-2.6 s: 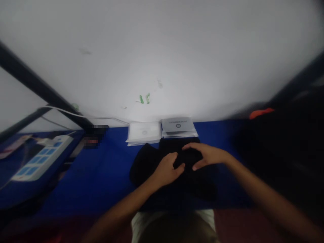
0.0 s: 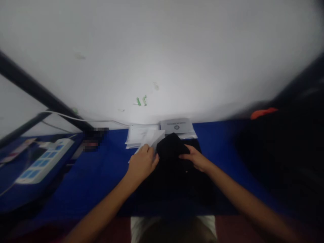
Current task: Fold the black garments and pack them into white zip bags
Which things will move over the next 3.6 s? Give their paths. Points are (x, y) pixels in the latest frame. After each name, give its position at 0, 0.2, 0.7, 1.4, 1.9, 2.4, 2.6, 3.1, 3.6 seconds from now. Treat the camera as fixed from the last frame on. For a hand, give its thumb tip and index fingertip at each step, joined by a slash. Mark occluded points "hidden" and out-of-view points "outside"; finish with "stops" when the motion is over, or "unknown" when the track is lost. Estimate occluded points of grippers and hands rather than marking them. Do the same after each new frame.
black garment: (172, 153) (172, 155) (176, 157) (176, 158) (176, 157) (179, 150) (179, 149) (187, 147) (186, 159)
white zip bag with logo: (150, 142) (144, 150) (156, 154) (157, 158) (160, 160) (166, 155) (169, 160) (170, 152) (171, 157)
left hand: (156, 155)/(153, 155) (161, 158)/(156, 161) (172, 173)/(168, 171) (167, 190)/(165, 183) (175, 184)/(173, 181) (184, 180)/(182, 173) (163, 159)/(163, 160) (159, 141)/(160, 139) (161, 143)/(163, 142)
right hand: (178, 157)/(175, 147) (178, 159)/(175, 151) (175, 160)/(173, 151) (176, 166)/(175, 161) (174, 157)/(172, 153) (174, 158)/(174, 145) (180, 153)/(180, 140) (183, 152)/(187, 140) (180, 152)/(179, 150)

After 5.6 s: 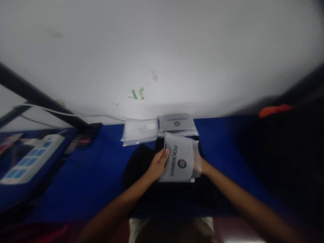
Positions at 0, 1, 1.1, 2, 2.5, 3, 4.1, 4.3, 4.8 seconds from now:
black garment: (182, 160) (185, 134) (182, 137) (183, 143) (183, 143) (173, 133) hidden hidden hidden
white zip bag with logo: (180, 159) (184, 134) (181, 135) (182, 142) (182, 142) (173, 132) (173, 124) (173, 125) (176, 121)
left hand: (170, 149)/(175, 152) (171, 149)/(174, 153) (174, 151)/(176, 157) (172, 157)/(167, 172) (172, 155)/(166, 169) (154, 141)/(146, 155) (165, 144)/(164, 150) (169, 149)/(167, 153) (156, 186)/(155, 184)
right hand: (181, 160)/(181, 156) (189, 140)/(189, 135) (186, 142)/(184, 141) (176, 165)/(173, 163) (176, 161)/(175, 161) (191, 144)/(189, 144) (171, 133)/(169, 120) (169, 139)/(169, 123) (179, 163)/(176, 150)

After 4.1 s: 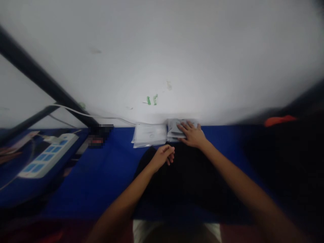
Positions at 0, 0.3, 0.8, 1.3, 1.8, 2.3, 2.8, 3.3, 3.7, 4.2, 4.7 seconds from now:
black garment: (178, 182) (178, 182) (178, 182) (182, 189) (183, 191) (181, 182) (184, 174) (187, 175) (187, 192) (175, 185) (161, 179)
left hand: (175, 147)/(173, 153) (179, 152)/(176, 157) (167, 188)/(166, 185) (150, 203)/(152, 206) (150, 204)/(151, 206) (152, 162)/(152, 163) (169, 151)/(166, 148) (166, 149)/(167, 149) (164, 180)/(166, 181) (140, 175)/(135, 169) (149, 167)/(150, 160)
right hand: (180, 138)/(177, 126) (178, 143)/(177, 128) (188, 166)/(185, 154) unknown

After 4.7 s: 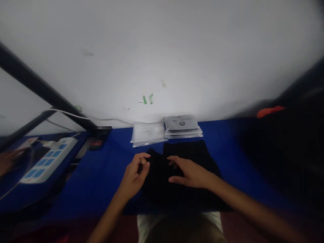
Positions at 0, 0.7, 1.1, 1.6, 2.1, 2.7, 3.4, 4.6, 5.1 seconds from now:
black garment: (161, 174) (179, 177) (166, 181) (164, 174) (197, 173) (198, 163) (179, 157) (178, 156) (178, 154)
white zip bag with logo: (149, 132) (149, 132) (149, 132) (149, 132) (149, 132) (149, 132) (148, 130) (146, 142) (154, 152)
left hand: (148, 163)/(149, 157) (172, 159)/(172, 161) (162, 159)/(162, 161) (155, 156)/(156, 159) (178, 163)/(172, 169) (191, 167)/(189, 162) (158, 138)/(157, 138) (155, 154)/(153, 148) (157, 156)/(158, 154)
right hand: (171, 182)/(167, 159) (192, 157)/(190, 157) (165, 175)/(164, 160) (169, 163)/(170, 162) (221, 164)/(224, 166) (206, 166)/(202, 145) (184, 163)/(178, 153) (186, 162)/(178, 151) (187, 159)/(178, 148)

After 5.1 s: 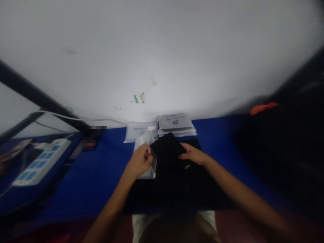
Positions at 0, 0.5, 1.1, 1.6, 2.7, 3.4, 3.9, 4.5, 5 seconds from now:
black garment: (170, 154) (173, 161) (173, 161) (173, 162) (173, 161) (172, 162) (171, 157) (172, 158) (170, 154)
white zip bag with logo: (146, 153) (150, 154) (152, 156) (155, 160) (153, 164) (154, 164) (154, 163) (154, 164) (154, 161)
left hand: (148, 156)/(150, 155) (156, 159)/(159, 156) (160, 163)/(164, 162) (165, 169)/(166, 168) (170, 189)/(167, 184) (178, 189)/(174, 181) (176, 187)/(171, 181) (176, 188)/(173, 181) (178, 181)/(170, 178)
right hand: (178, 159)/(171, 148) (179, 168)/(168, 156) (174, 162)/(170, 154) (175, 161)/(170, 149) (173, 172)/(176, 167) (169, 155)/(169, 154) (171, 165)/(165, 149) (174, 160)/(170, 148) (170, 169)/(168, 146)

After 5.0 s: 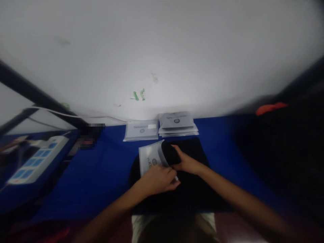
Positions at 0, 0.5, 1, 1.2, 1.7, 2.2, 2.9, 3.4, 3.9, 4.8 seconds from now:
black garment: (171, 155) (180, 143) (183, 147) (183, 155) (177, 155) (172, 159) (172, 160) (174, 165) (177, 158) (169, 145)
white zip bag with logo: (154, 162) (162, 150) (164, 153) (162, 154) (165, 154) (168, 158) (170, 159) (173, 164) (175, 158) (169, 144)
left hand: (179, 182)/(171, 178) (170, 161)/(167, 158) (158, 142)/(157, 142) (157, 141)/(157, 140) (160, 142)/(162, 143) (163, 146)/(166, 148) (163, 145)/(169, 151) (166, 147)/(171, 153) (171, 158)/(173, 151) (164, 151)/(163, 140)
right hand: (171, 169)/(169, 146) (177, 152)/(181, 135) (178, 155)/(177, 145) (181, 146)/(180, 151) (176, 151)/(175, 145) (174, 159)/(171, 151) (181, 158)/(174, 160) (176, 162)/(173, 163) (176, 159)/(171, 159) (177, 149)/(175, 151)

